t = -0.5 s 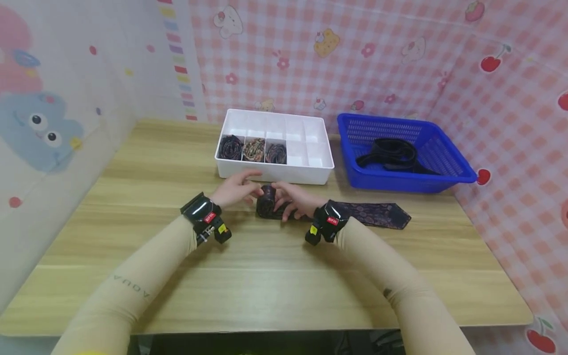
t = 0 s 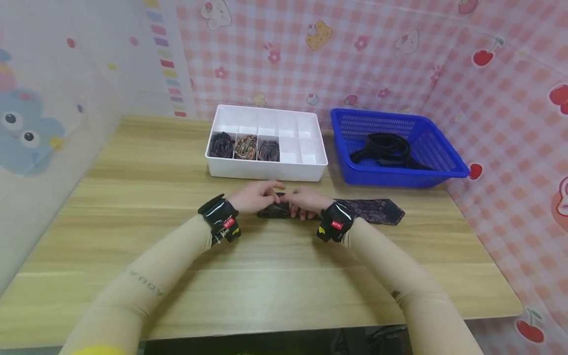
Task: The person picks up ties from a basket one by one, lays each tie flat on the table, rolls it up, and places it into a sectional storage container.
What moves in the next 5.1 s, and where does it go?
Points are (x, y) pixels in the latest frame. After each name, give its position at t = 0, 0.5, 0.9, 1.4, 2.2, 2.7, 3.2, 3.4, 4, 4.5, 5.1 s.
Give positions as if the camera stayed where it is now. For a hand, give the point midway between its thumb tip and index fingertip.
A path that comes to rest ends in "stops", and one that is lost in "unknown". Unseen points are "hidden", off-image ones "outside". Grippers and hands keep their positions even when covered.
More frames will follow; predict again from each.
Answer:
dark paisley tie: (355, 209) (333, 206) (325, 206) (275, 205) (281, 206) (276, 211) (279, 213) (278, 214) (279, 213) (277, 210) (275, 206)
left hand: (279, 192) (263, 195) (252, 191) (274, 190) (276, 206) (270, 211) (275, 210) (275, 209) (275, 218) (269, 207) (261, 194)
right hand: (284, 204) (284, 203) (273, 199) (279, 195) (288, 202) (283, 206) (283, 208) (283, 208) (284, 209) (283, 206) (280, 200)

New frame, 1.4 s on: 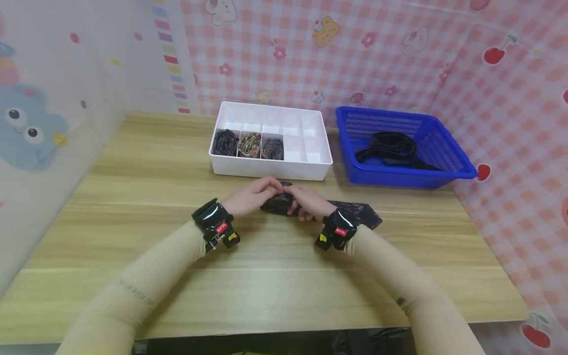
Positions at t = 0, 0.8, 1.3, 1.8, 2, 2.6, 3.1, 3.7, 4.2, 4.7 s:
dark paisley tie: (279, 204) (284, 204) (279, 210) (282, 212) (281, 213) (282, 212) (280, 209) (278, 205) (300, 210) (307, 209)
left hand: (278, 189) (280, 205) (273, 210) (279, 209) (278, 208) (278, 217) (272, 206) (265, 193) (296, 205) (302, 213)
right hand: (283, 194) (291, 201) (287, 205) (287, 207) (287, 207) (287, 208) (287, 204) (283, 199) (303, 205) (308, 206)

